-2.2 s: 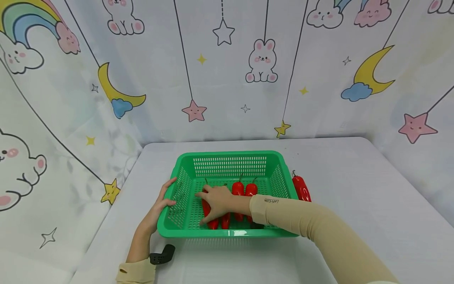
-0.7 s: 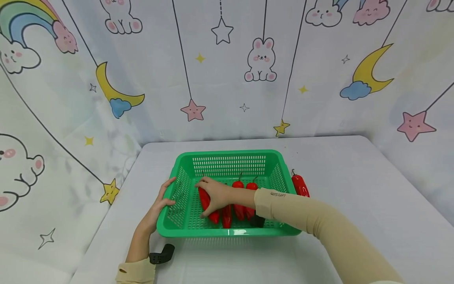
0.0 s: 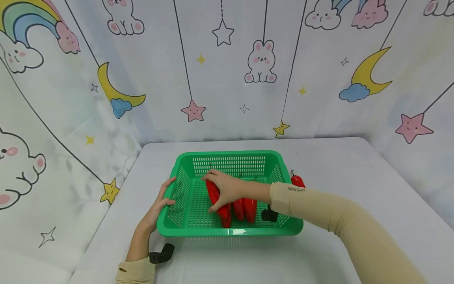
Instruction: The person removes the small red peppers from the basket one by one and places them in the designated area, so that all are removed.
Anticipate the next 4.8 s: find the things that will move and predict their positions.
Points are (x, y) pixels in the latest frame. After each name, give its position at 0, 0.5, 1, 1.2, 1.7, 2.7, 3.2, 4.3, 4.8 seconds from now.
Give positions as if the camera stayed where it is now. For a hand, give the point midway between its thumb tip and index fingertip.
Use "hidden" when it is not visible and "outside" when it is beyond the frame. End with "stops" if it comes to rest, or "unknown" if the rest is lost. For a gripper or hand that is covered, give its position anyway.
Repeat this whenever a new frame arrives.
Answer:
red pepper: (217, 199) (225, 194) (237, 189) (242, 186) (255, 183) (278, 179) (289, 178) (306, 176) (314, 177)
right hand: (206, 196) (213, 192) (227, 187) (232, 183) (243, 177) (266, 173) (278, 171) (296, 171) (304, 171)

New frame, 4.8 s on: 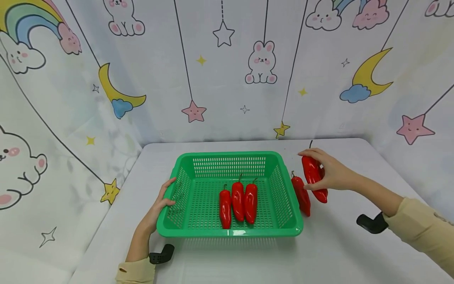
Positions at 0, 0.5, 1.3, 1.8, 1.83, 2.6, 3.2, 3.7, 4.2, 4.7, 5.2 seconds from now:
red pepper: (314, 178) (319, 178) (320, 181) (317, 184) (317, 184) (314, 189) (314, 191) (314, 193) stops
right hand: (304, 172) (309, 172) (311, 174) (309, 177) (309, 177) (308, 182) (307, 184) (307, 185) (307, 186) (305, 186) (304, 184)

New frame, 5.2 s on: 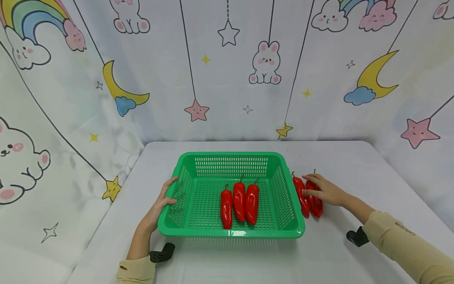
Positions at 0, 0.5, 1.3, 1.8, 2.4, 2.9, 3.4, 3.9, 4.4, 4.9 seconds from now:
right hand: (306, 186) (312, 185) (312, 172) (305, 167) (296, 162) (284, 160) (272, 159) (257, 161) (245, 164) (234, 168)

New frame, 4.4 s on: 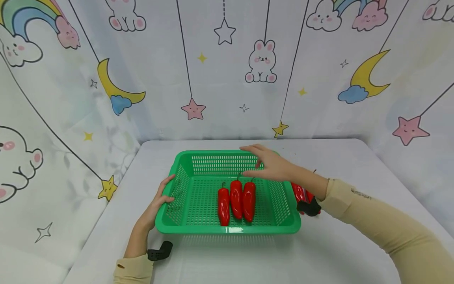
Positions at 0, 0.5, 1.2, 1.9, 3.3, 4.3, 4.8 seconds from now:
right hand: (242, 162) (231, 166) (221, 171) (215, 183) (212, 194) (210, 205) (211, 205)

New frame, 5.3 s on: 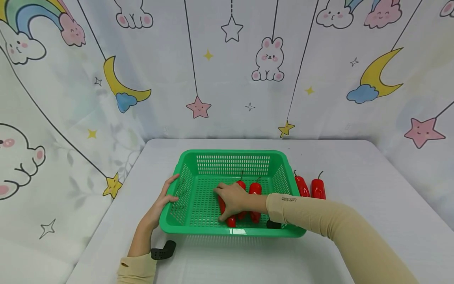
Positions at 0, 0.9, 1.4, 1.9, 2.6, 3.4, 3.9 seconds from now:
red pepper: (227, 208) (227, 200) (233, 192) (238, 182) (250, 176) (266, 174) (278, 171)
right hand: (216, 205) (218, 193) (221, 184) (227, 175) (239, 168) (255, 164) (267, 161)

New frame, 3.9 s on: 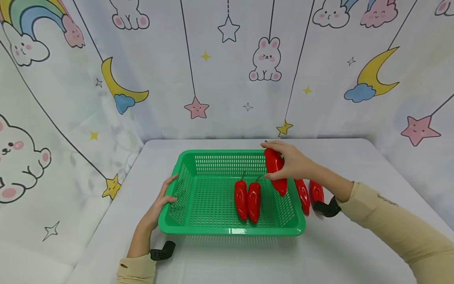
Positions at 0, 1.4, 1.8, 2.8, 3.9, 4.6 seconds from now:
red pepper: (276, 171) (303, 169) (314, 170) (331, 174) (339, 183) (338, 189)
right hand: (265, 161) (293, 159) (304, 159) (323, 163) (332, 172) (331, 180)

